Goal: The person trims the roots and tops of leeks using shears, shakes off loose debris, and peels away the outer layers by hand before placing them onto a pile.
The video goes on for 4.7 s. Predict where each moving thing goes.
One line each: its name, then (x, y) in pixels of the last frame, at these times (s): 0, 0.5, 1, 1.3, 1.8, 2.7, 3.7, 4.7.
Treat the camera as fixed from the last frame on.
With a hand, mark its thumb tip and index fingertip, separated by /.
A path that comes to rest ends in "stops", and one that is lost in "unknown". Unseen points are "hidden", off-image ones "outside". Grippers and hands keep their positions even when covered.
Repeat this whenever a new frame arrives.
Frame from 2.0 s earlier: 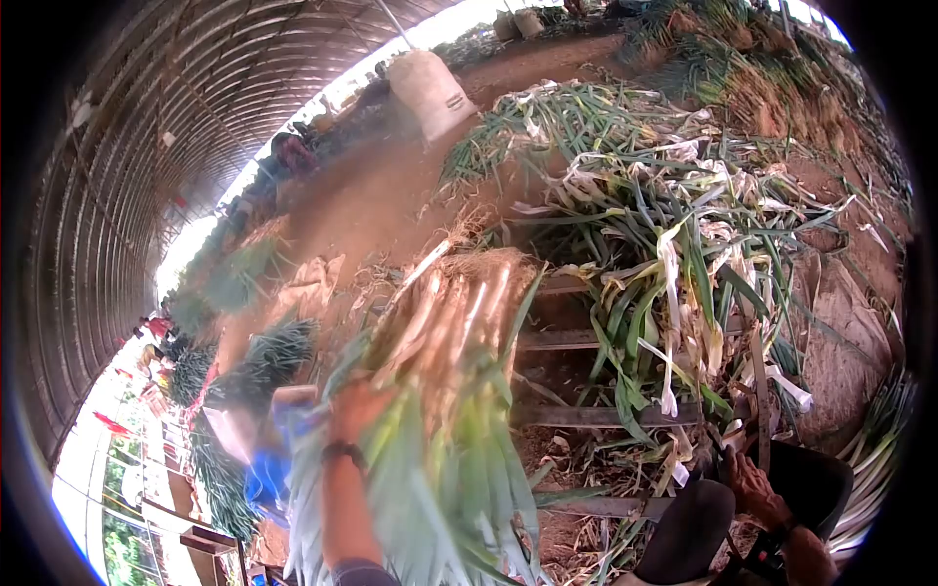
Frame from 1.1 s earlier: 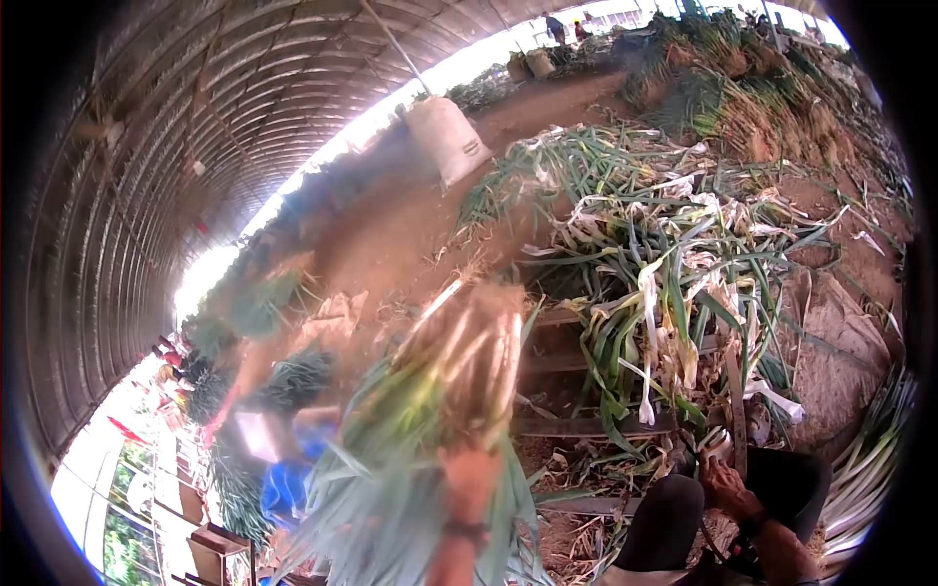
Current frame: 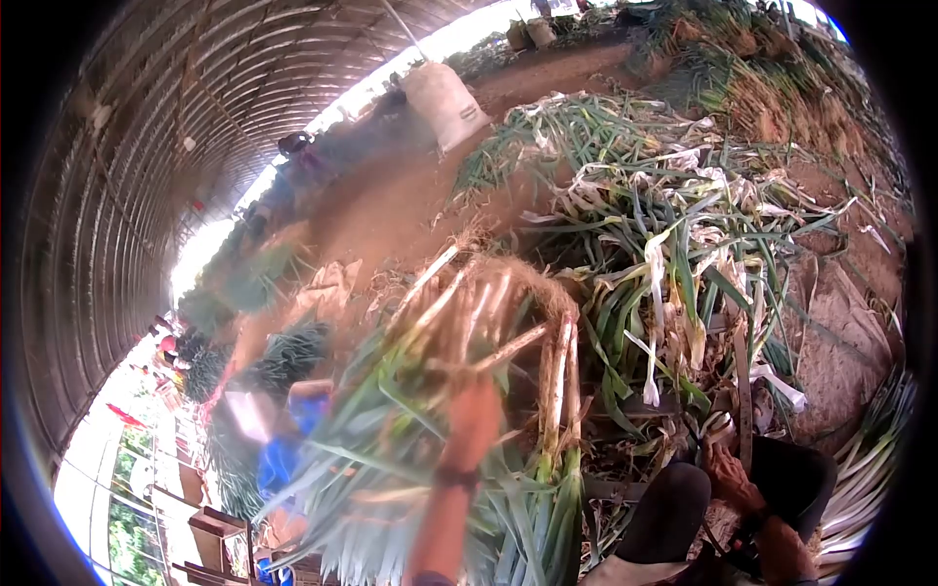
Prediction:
metal shears-like tool with hose: (696, 445) (696, 445) (698, 435) (718, 418) (680, 480) (610, 561) (508, 524) (689, 400)
thick leek with roots: (572, 447) (572, 447) (571, 448) (602, 457) (593, 469) stops
long leek with roots: (548, 447) (548, 447) (555, 442) (591, 449) (581, 471) (581, 471) hidden hidden
left hand: (493, 387)/(486, 375) (503, 390)/(500, 383) (544, 414)/(535, 409) (595, 426)/(583, 417) (532, 484)/(520, 466) (518, 496)/(513, 479) (515, 494)/(506, 479) (552, 460)/(543, 449)
right hand: (700, 479)/(709, 444) (695, 482)/(709, 440) (698, 475)/(715, 431) (713, 459)/(724, 409) (700, 515)/(690, 477) (641, 579)/(630, 556) (519, 537)/(506, 503) (692, 440)/(707, 406)

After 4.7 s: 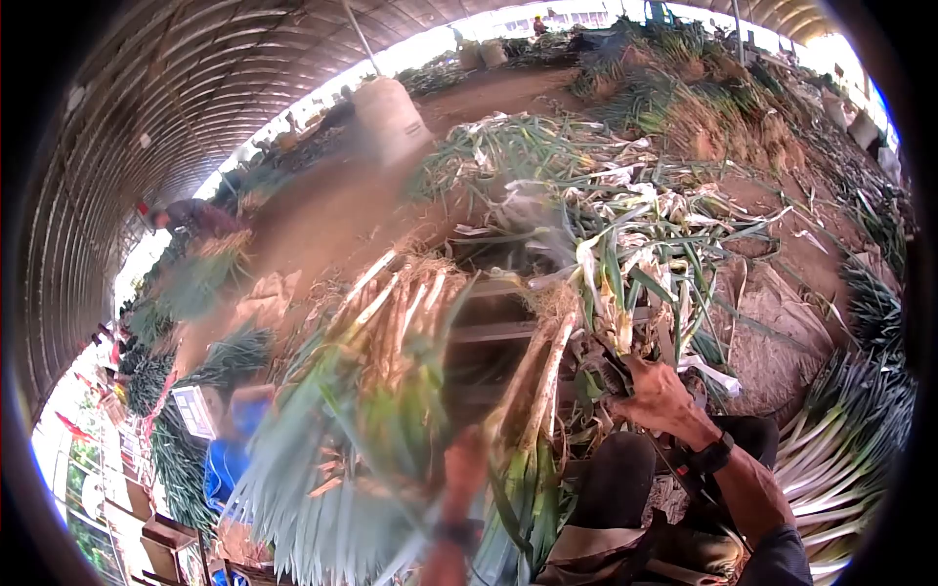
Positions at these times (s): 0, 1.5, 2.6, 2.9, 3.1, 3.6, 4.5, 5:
metal shears-like tool with hose: (611, 368) (655, 398) hidden hidden hidden hidden hidden hidden
thick leek with roots: (535, 439) (535, 439) (547, 440) (552, 439) (561, 438) (556, 443) (556, 461) (569, 469)
slender leek with roots: hidden hidden (509, 425) (509, 425) (509, 425) (509, 425) (510, 417) (532, 432)
slender leek with roots: (495, 428) (484, 411) (475, 475) (438, 416) (411, 411) (485, 411) (489, 430) (489, 430)
left hand: (489, 438)/(479, 430) (494, 403)/(477, 394) (487, 484)/(476, 484) (453, 417)/(436, 423) (426, 414)/(415, 419) (493, 415)/(483, 414) (544, 427)/(535, 410) (535, 387)/(538, 402)
right hand: (618, 403)/(629, 372) (654, 422)/(657, 394) (553, 350)/(551, 358) (554, 355)/(556, 367) (569, 352)/(570, 364) (568, 377)/(554, 360) (564, 383)/(566, 387) (580, 382)/(580, 390)

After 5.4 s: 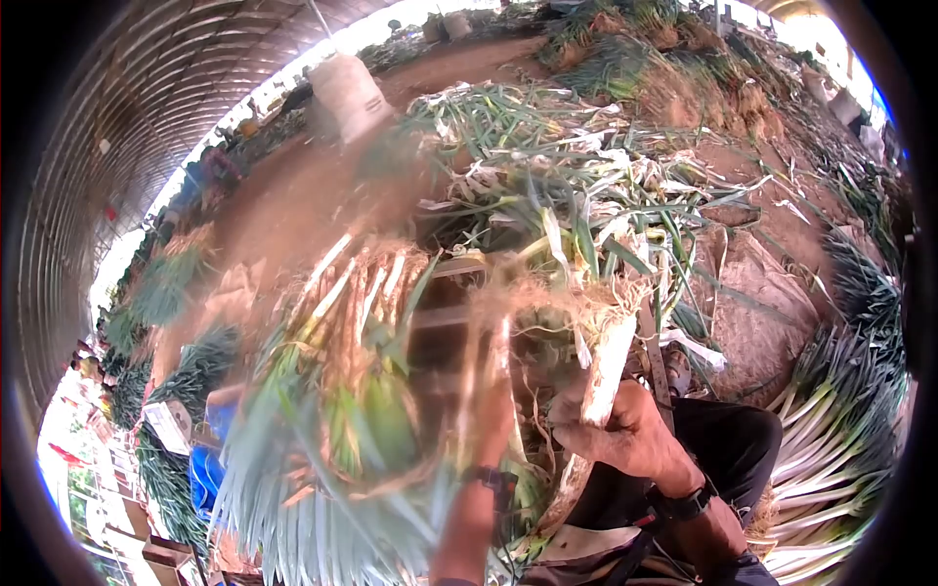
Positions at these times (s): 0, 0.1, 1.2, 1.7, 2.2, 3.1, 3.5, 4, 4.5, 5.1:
metal shears-like tool with hose: hidden hidden hidden hidden hidden (640, 397) (679, 372) (661, 438) (636, 443) (633, 394)
thick leek with roots: (564, 495) (570, 486) (499, 451) (524, 442) (543, 377) (553, 389) (573, 368) (581, 384) stops
long leek with roots: hidden hidden (487, 450) (516, 438) (534, 381) (539, 383) (550, 361) (545, 368) stops
slender leek with roots: (506, 432) (508, 438) (467, 435) (462, 388) (451, 389) (450, 378) stops
slender leek with roots: (462, 432) (462, 432) (454, 428) (441, 387) (465, 387) (468, 370) stops
left hand: (514, 374)/(504, 372) (516, 380)/(506, 380) (477, 429)/(454, 411) (462, 394)/(462, 393) (487, 412)/(480, 407) (556, 422)/(531, 412) (583, 388)/(558, 381) (585, 400)/(565, 391) (585, 397)/(566, 387) (581, 396)/(566, 379)
right hand: (566, 429)/(566, 417) (572, 411)/(571, 398) (492, 409)/(500, 422) (521, 350)/(522, 351) (607, 389)/(620, 364) (642, 427)/(645, 393) (683, 408)/(676, 383) (658, 479)/(668, 449) (636, 486)/(656, 456) (636, 426)/(657, 401)

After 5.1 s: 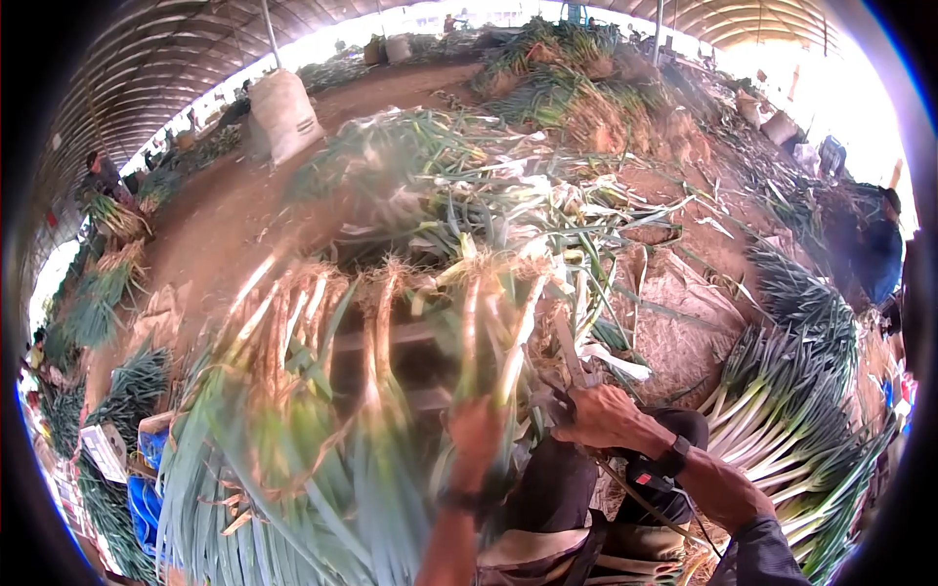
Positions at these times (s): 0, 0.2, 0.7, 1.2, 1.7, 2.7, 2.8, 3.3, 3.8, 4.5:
metal shears-like tool with hose: (554, 403) (553, 388) (552, 354) (571, 367) (591, 419) (514, 405) (509, 396) (497, 351) (501, 333) (515, 403)
thick leek with roots: (503, 396) (504, 395) (502, 393) (501, 390) (508, 427) (507, 413) stops
long leek with roots: (467, 384) (467, 384) (467, 384) (467, 384) (467, 384) (462, 391) (464, 386) (464, 378) (464, 375) (471, 403)
left hand: (503, 410)/(487, 395) (494, 410)/(486, 398) (508, 423)/(486, 405) (516, 421)/(488, 397) (519, 461)/(494, 427) (476, 414)/(462, 400) (478, 408)/(460, 395) (479, 400)/(460, 391) (483, 398)/(467, 392) (477, 430)/(460, 413)
right hand: (561, 433)/(580, 408) (557, 418)/(573, 387) (560, 378)/(577, 371) (573, 394)/(570, 356) (600, 455)/(616, 421) (530, 439)/(517, 395) (525, 427)/(504, 377) (503, 381)/(507, 346) (508, 346)/(500, 316) (532, 440)/(532, 395)

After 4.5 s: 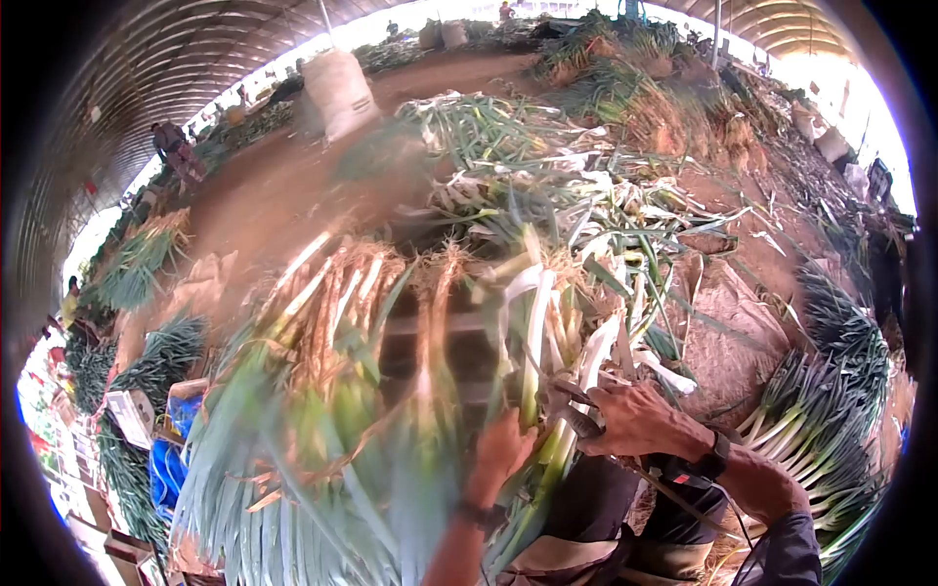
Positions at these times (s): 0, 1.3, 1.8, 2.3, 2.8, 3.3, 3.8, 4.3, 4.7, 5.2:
metal shears-like tool with hose: (576, 409) (497, 483) (471, 422) (448, 374) (447, 362) (515, 435) (558, 444) (533, 448) (538, 447) (516, 471)
slender leek with roots: (424, 388) (438, 412) (439, 415) (437, 411) (430, 412) (427, 406) (473, 431) (506, 440) (481, 468) (481, 468)
slender leek with roots: (441, 382) (441, 382) (441, 382) (441, 382) (441, 382) (441, 382) (441, 382) (441, 382) (441, 382) (430, 420)
left hand: (529, 430)/(512, 411) (450, 439)/(427, 430) (455, 437)/(431, 428) (455, 442)/(432, 430) (446, 443)/(427, 430) (444, 432)/(416, 412) (489, 451)/(463, 429) (491, 471)/(481, 452) (430, 404)/(409, 396) (422, 459)/(400, 440)
right hand: (589, 449)/(593, 402) (510, 519)/(497, 471) (485, 455)/(472, 404) (469, 405)/(479, 386) (469, 389)/(476, 373) (546, 474)/(550, 430) (586, 480)/(579, 430) (557, 487)/(564, 440) (554, 485)/(535, 426) (537, 512)/(534, 475)

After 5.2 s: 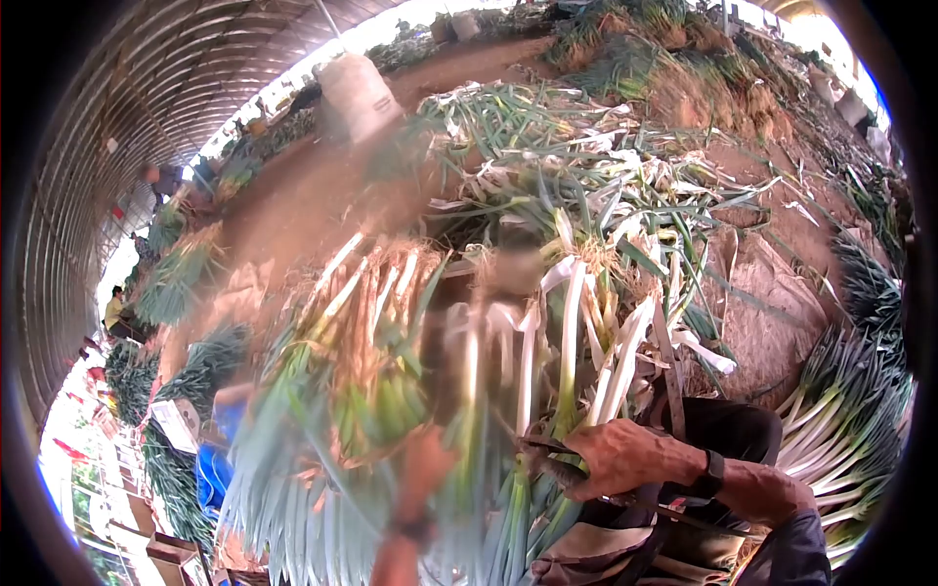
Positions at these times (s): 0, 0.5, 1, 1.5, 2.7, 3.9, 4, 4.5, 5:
metal shears-like tool with hose: (550, 459) (533, 482) (534, 477) (526, 435) (513, 371) (555, 473) (552, 482) (521, 441) (510, 433)
left hand: (462, 448)/(441, 431) (460, 458)/(445, 447) (484, 451)/(463, 442) (491, 450)/(475, 440) (496, 448)/(480, 441) (463, 445)/(459, 435) (461, 443)/(456, 438) (457, 434)/(450, 432) (454, 436)/(444, 413)
right hand: (569, 499)/(567, 462) (554, 516)/(560, 477) (556, 509)/(563, 472) (544, 469)/(557, 438) (533, 403)/(532, 384) (578, 508)/(583, 470) (580, 513)/(584, 476) (536, 475)/(547, 441) (519, 465)/(519, 432)

